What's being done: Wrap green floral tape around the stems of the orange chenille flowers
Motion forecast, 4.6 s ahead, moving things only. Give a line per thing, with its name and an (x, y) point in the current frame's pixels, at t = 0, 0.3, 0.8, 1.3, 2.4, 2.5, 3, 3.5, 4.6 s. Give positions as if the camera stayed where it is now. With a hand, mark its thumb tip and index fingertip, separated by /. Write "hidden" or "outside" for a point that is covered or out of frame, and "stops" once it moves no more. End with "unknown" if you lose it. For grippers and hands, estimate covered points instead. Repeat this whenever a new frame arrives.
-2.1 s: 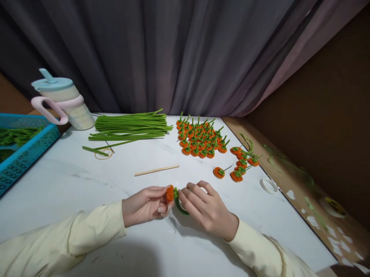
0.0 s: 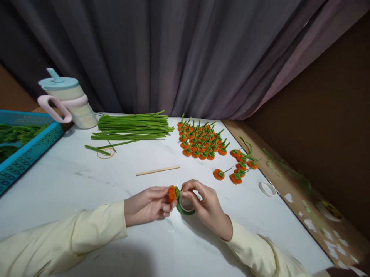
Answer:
orange chenille flower: (173, 194) (174, 196) (174, 197) (172, 197) (171, 196) (171, 196) (173, 199) (182, 191) (232, 158)
left hand: (172, 190)/(176, 196) (175, 192)/(175, 199) (174, 194)/(177, 197) (173, 193)/(176, 198) (172, 193)/(173, 190) (173, 195)/(173, 190) (177, 198)/(175, 193) (175, 201)/(173, 186) (177, 199)/(175, 198)
right hand: (186, 190)/(184, 196) (181, 190)/(185, 197) (183, 192)/(190, 183) (184, 190)/(188, 186) (185, 197)/(177, 202) (183, 196)/(178, 202) (185, 194)/(185, 203) (196, 187)/(194, 192) (251, 123)/(254, 129)

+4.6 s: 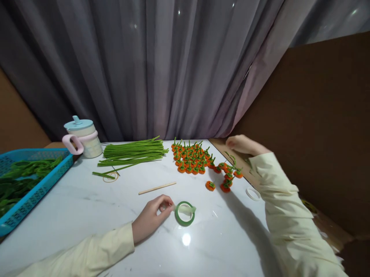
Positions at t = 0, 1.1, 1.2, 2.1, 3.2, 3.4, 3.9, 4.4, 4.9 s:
green floral tape roll: (184, 213) (182, 222) (182, 221) (191, 204) (200, 209) (203, 211) (204, 212) (206, 213) hidden
left hand: (175, 207)/(173, 207) (173, 210)/(169, 214) (174, 209)/(171, 215) (170, 204)/(172, 211) (158, 192)/(157, 199) (160, 187)/(160, 196) (167, 222)/(161, 225) (160, 207)/(165, 207) (155, 194)/(161, 196)
right hand: (223, 141)/(226, 145) (182, 236)/(177, 220) (185, 231)/(178, 214) (191, 209)/(188, 193) (198, 214)/(193, 207) (201, 215)/(196, 206) (201, 216)/(196, 212) (202, 224)/(200, 216) (155, 202)/(162, 205)

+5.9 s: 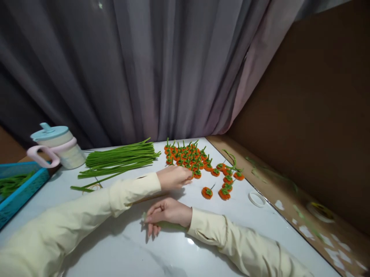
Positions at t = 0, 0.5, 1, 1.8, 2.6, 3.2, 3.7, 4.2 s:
orange chenille flower: (174, 175) (174, 175) (174, 175) (174, 175) (190, 186) (146, 187) (146, 186) (139, 204)
orange chenille flower: (182, 175) (182, 175) (182, 175) (182, 175) (168, 185) (154, 194) stops
orange chenille flower: (190, 175) (190, 175) (190, 175) (190, 175) (176, 182) (163, 189) stops
orange chenille flower: (197, 175) (197, 175) (197, 175) (197, 175) (202, 178) (166, 180) stops
left hand: (190, 182)/(188, 182) (207, 170)/(216, 171) (214, 97)/(213, 105) (181, 180)/(182, 170) (205, 188)/(208, 181) (154, 198)/(159, 173) (148, 188)/(148, 183) (138, 209)/(136, 203)
right hand: (145, 220)/(147, 224) (148, 227)/(148, 228) (140, 223)/(142, 223) (150, 224)/(151, 225) (145, 223)/(151, 226) (150, 222)/(150, 225) (146, 217)/(149, 221) (146, 206)/(149, 213)

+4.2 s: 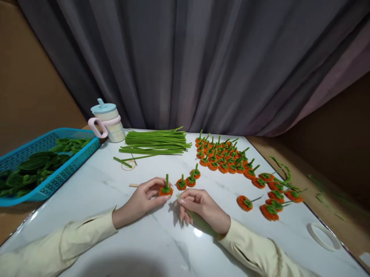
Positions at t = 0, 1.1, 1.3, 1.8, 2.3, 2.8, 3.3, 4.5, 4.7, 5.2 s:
orange chenille flower: (166, 191) (170, 205) (170, 205) (170, 204) (169, 208) (170, 211) (169, 213) (169, 216) stops
left hand: (168, 198)/(166, 191) (169, 211)/(174, 201) (170, 211)/(174, 205) (169, 210)/(175, 205) (166, 208)/(177, 205) (166, 212)/(174, 212) (166, 213)/(173, 210) (163, 217)/(172, 216) stops
right hand: (179, 199)/(179, 206) (174, 201)/(177, 210) (175, 201)/(177, 208) (176, 203)/(177, 208) (176, 203)/(177, 209) (175, 206)/(177, 210) stops

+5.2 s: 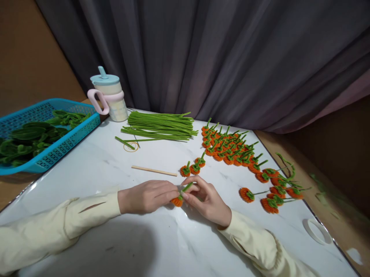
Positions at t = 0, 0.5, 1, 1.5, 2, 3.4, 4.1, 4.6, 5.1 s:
orange chenille flower: (177, 201) (177, 202) (177, 200) (177, 196) (178, 193) (176, 196) (176, 198) (175, 196) (176, 191)
left hand: (172, 201)/(180, 199) (169, 200)/(179, 200) (169, 200)/(182, 198) (168, 194)/(183, 192) (169, 195)/(183, 196) (171, 196)/(181, 196) (168, 197)/(182, 196) (172, 196)/(179, 197) (178, 191)/(178, 190)
right hand: (182, 194)/(184, 188) (183, 195)/(183, 178) (185, 195)/(187, 191) (184, 192)/(187, 189) (183, 189)/(185, 192) (185, 194)/(186, 184) (183, 196)/(184, 193) stops

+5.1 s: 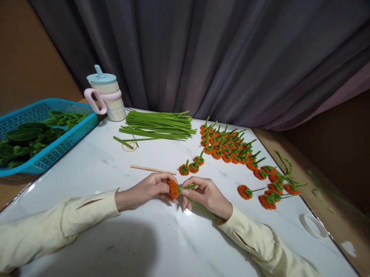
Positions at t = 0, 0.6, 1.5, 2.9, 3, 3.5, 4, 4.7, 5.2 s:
left hand: (176, 189)/(177, 189) (177, 188)/(176, 187) (176, 190)/(175, 186) (167, 184)/(180, 183) (167, 186)/(180, 185) (169, 192)/(182, 191) (169, 189)/(182, 189) (176, 184)/(176, 187) (175, 185)/(176, 188)
right hand: (183, 192)/(182, 192) (183, 193)/(182, 191) (182, 192)/(181, 194) (184, 185)/(182, 186) (184, 185)/(180, 183) (183, 185)/(185, 184) (182, 187)/(185, 186) (184, 188)/(182, 189) (181, 189)/(181, 190)

